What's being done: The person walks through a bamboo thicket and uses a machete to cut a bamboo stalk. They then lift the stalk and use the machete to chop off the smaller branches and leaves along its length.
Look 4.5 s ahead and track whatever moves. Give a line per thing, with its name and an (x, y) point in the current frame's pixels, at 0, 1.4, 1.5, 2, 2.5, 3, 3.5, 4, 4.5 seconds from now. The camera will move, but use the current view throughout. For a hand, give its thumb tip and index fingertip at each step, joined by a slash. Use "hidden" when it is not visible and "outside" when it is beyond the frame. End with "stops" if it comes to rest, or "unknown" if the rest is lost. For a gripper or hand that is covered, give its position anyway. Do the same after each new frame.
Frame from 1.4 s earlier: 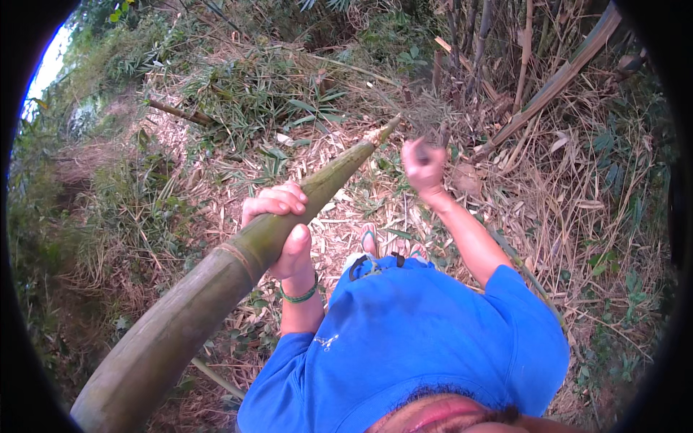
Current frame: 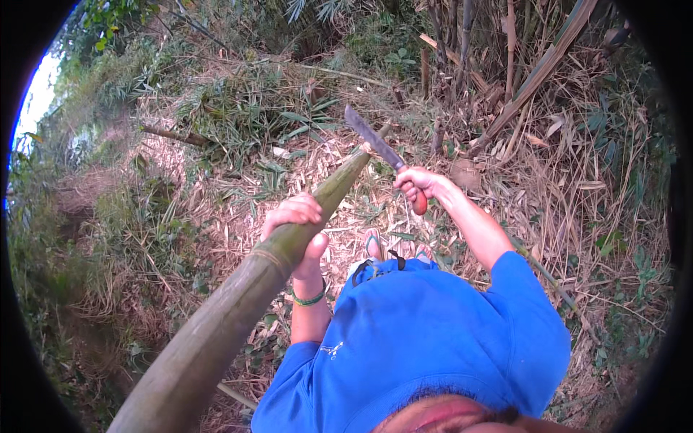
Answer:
long green bamboo stalk: (287, 244) (286, 238) (285, 240) (290, 254) (283, 256) (312, 234) (273, 235) (261, 255) (240, 272)
machete with reddish wooden handle: (384, 152) (369, 88) (428, 84) (390, 71) (395, 159) (359, 146) (356, 189) (338, 193) (345, 198)
left hand: (328, 237)/(302, 219) (311, 232)/(289, 216) (314, 233)/(290, 216) (321, 243)/(293, 232) (308, 278)/(286, 254) (319, 259)/(300, 238) (245, 253)/(231, 241) (239, 281)/(220, 274) (182, 329)/(176, 320)
right hand: (398, 181)/(404, 180) (383, 146)/(394, 158) (386, 151)/(391, 163) (382, 152)/(391, 161) (411, 197)/(417, 199) (391, 185)/(398, 188) (381, 218)/(384, 220) (359, 221)/(366, 223) (360, 231)/(371, 232)

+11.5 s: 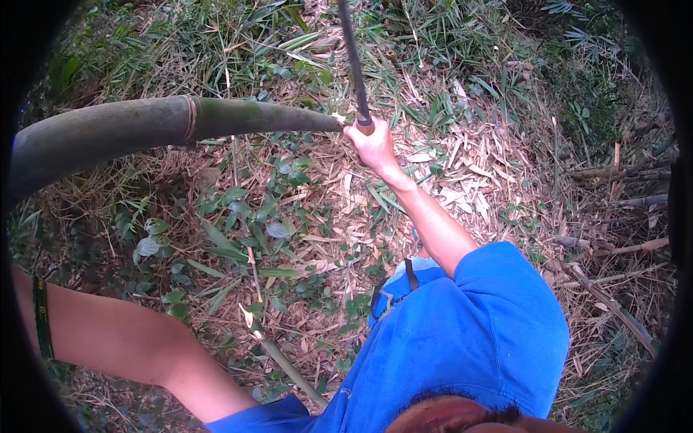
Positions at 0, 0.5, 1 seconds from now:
machete with reddish wooden handle: (354, 63) (374, 142) (338, 156)
right hand: (351, 136)/(358, 140) (369, 180)/(375, 186) (326, 186)/(327, 192)

